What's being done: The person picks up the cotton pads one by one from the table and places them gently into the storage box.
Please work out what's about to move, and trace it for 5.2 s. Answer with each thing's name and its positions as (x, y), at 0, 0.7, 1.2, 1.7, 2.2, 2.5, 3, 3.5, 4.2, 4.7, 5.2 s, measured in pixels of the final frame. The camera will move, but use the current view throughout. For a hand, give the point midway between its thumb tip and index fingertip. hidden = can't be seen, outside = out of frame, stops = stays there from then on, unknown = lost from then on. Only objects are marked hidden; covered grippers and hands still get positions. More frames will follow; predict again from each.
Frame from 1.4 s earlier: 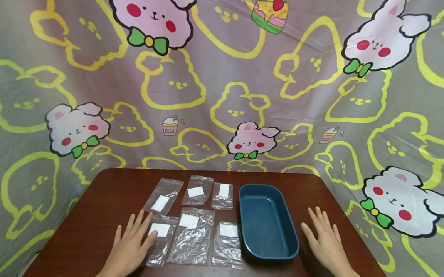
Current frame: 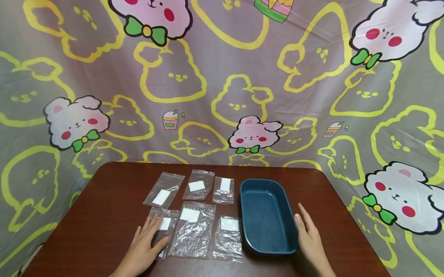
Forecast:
clear zip bag with cotton pad: (163, 230) (163, 230) (163, 230) (162, 230) (160, 228) (160, 226) (168, 220) (186, 213) (221, 209) (244, 207) (265, 207)
left hand: (166, 227) (164, 229) (161, 228) (160, 227) (158, 226) (157, 223) (165, 217) (184, 211) (219, 208) (243, 205) (264, 204)
right hand: (297, 208) (288, 211) (287, 213) unknown

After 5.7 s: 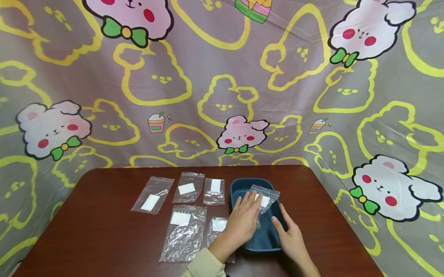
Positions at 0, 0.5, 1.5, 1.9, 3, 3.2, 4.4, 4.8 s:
clear zip bag with cotton pad: (262, 206) (263, 207) (254, 221) stops
left hand: (261, 203) (263, 205) (252, 208) (221, 210) (187, 225) (187, 225) (182, 223) (181, 221)

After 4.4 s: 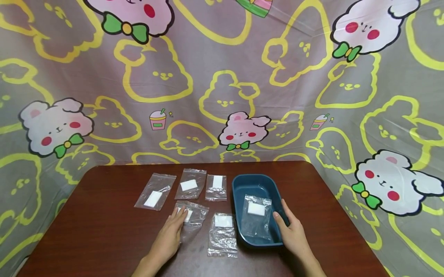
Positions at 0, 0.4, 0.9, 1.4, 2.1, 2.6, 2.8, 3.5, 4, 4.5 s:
large clear zip bag with cotton pad: (189, 220) (189, 219) (190, 218) (193, 216) (204, 207) (220, 202) (229, 202) (254, 200) (259, 201) (259, 203)
left hand: (184, 219) (183, 218) (184, 215) (187, 213) (198, 205) (215, 199) (223, 199) (248, 197) (254, 198) (255, 198)

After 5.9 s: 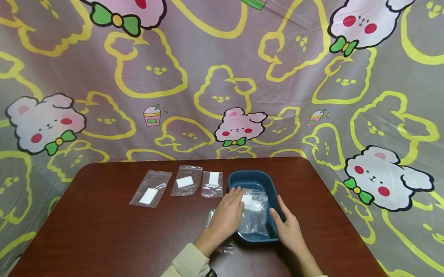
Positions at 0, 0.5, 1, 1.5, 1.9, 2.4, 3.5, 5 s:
crinkled clear zip bag with cotton pad: (225, 243) (225, 243) (225, 243) (225, 243) (227, 231) (226, 229) (227, 226) (229, 208)
left hand: (243, 197) (228, 209) (228, 221) (227, 222) (225, 221) (222, 221) (216, 222) (214, 199)

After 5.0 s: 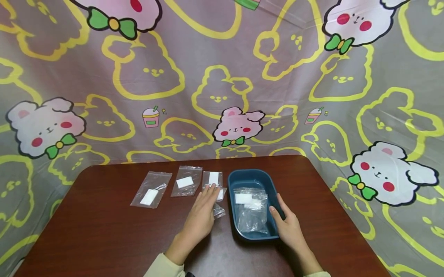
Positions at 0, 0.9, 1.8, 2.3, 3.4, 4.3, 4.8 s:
crinkled clear zip bag with cotton pad: (217, 202) (235, 201) (256, 201) (258, 201) hidden (250, 214) (250, 214)
left hand: (214, 198) (231, 196) (254, 193) (256, 194) unknown

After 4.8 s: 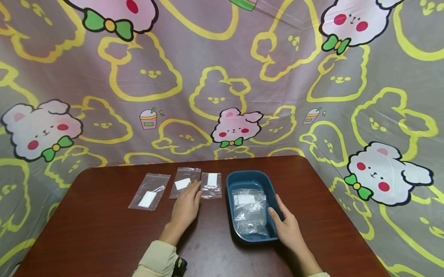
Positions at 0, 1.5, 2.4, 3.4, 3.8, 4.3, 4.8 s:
clear zip bag with cotton pad: (150, 192) (150, 192) (149, 190) (149, 191) (150, 189) (153, 182) (155, 182)
left hand: (200, 187) (155, 185) (154, 188) (149, 189) (150, 187) (153, 181) (156, 180)

